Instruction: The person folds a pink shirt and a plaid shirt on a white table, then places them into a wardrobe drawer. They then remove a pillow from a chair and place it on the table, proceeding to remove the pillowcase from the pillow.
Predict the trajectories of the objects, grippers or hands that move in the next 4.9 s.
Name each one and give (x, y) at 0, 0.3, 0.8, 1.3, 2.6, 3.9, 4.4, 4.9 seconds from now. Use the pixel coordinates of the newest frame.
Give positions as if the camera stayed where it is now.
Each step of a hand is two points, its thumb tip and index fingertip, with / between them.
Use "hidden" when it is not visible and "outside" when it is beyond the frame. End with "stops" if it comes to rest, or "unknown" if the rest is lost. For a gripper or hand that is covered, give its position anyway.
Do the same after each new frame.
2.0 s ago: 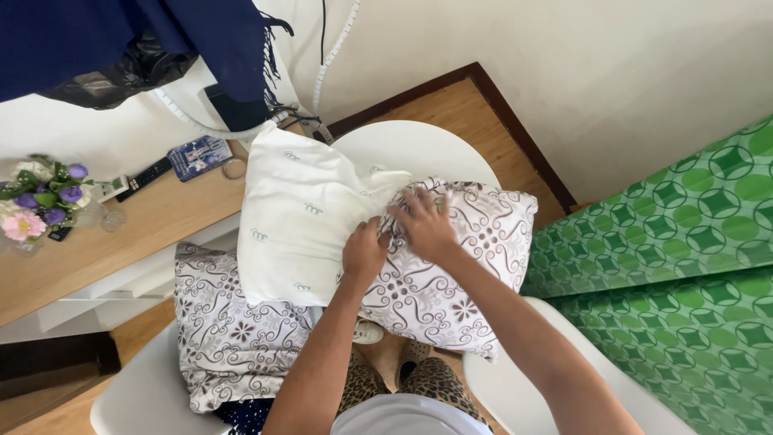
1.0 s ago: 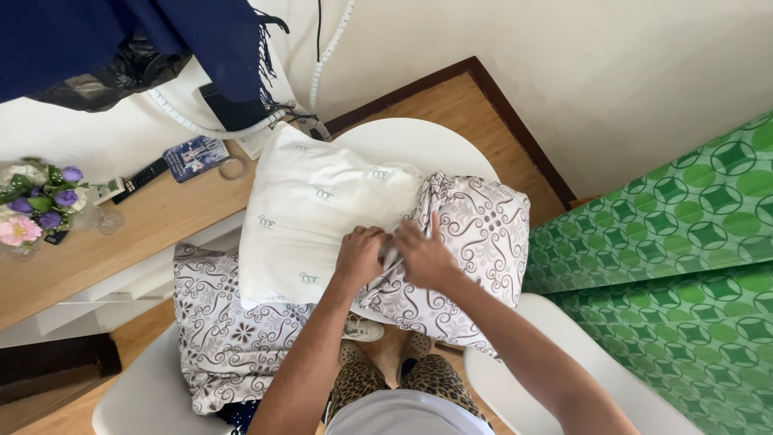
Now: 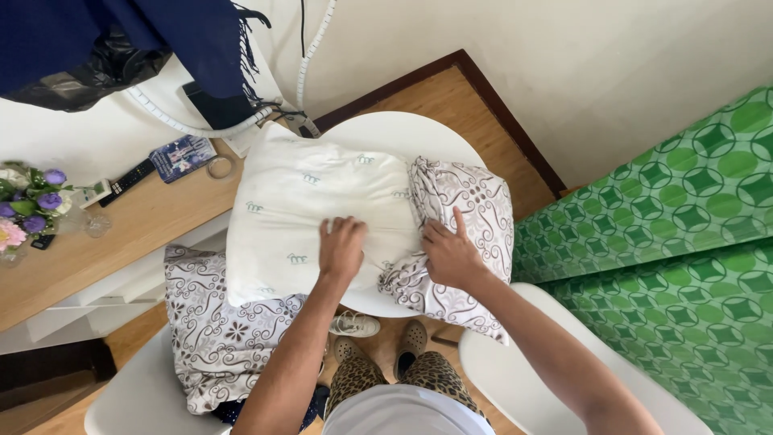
brown swirl-patterned pillowcase: (459, 242) (455, 241) (455, 239) (461, 228) (458, 257) (456, 260) stops
left hand: (349, 244)/(360, 230) (367, 287)/(381, 251) (354, 270)/(377, 254) (344, 247)/(351, 239) (390, 277)/(394, 266) (381, 223)/(383, 219) (403, 235)/(403, 229) (402, 198)/(402, 195)
right hand: (433, 260)/(429, 245) (402, 309)/(375, 287) (404, 301)/(389, 293) (441, 305)/(439, 296) (458, 250)/(442, 243) (455, 194)/(448, 180) (432, 192)/(423, 180) (445, 183)/(433, 171)

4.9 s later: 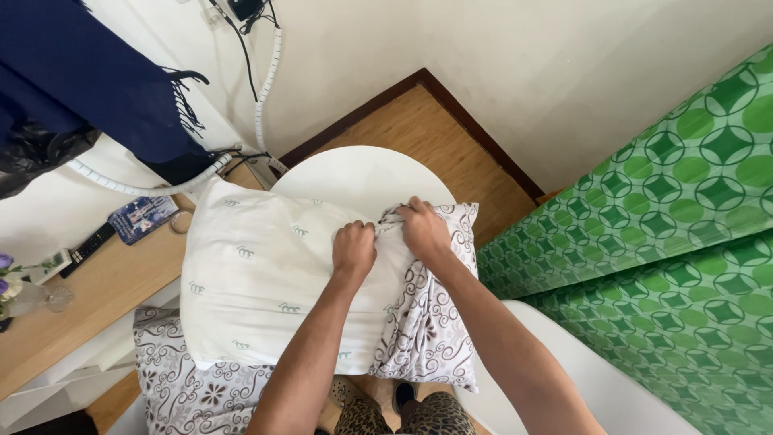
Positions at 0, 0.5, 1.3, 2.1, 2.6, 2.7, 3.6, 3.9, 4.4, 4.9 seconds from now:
white pillow with green logos: (300, 275) (300, 279) (309, 267) (310, 269) (304, 261) (304, 260) (307, 261) (310, 258) (308, 261) (308, 268)
brown swirl-patterned pillowcase: (429, 302) (424, 296) (436, 263) (436, 243) (433, 247) (432, 246) (433, 242) stops
left hand: (369, 239)/(369, 236) (347, 237)/(345, 231) (380, 289)/(387, 265) (389, 301)/(398, 274) (377, 307)/(388, 290) (375, 301)/(387, 289) (388, 323)/(413, 290) (402, 324)/(425, 298) (403, 299)/(418, 291) (423, 315)/(418, 298)
right hand: (408, 221)/(395, 210) (431, 214)/(424, 200) (411, 291)/(403, 254) (419, 289)/(423, 262) (399, 316)/(410, 283) (404, 315)/(407, 284) (438, 325)/(465, 308) (433, 320)/(443, 312) (457, 308)/(462, 301) (464, 309)/(472, 302)

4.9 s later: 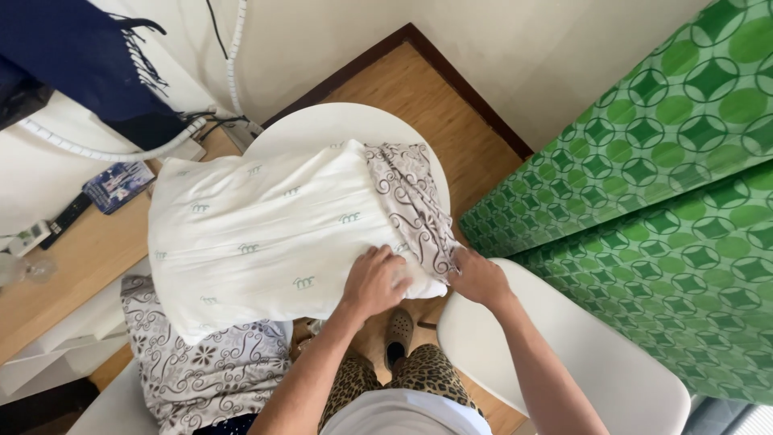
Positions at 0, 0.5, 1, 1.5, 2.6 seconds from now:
brown swirl-patterned pillowcase: (415, 205) (407, 179) (424, 190) (420, 173) (456, 208)
left hand: (406, 282)/(402, 266) (375, 211)/(373, 196) (372, 215)/(371, 208) (381, 197)/(378, 185) (354, 166)/(352, 166)
right hand: (449, 275)/(458, 268) (396, 207)/(386, 184) (420, 186)/(412, 169) (397, 174)/(380, 161) (461, 162)/(455, 158)

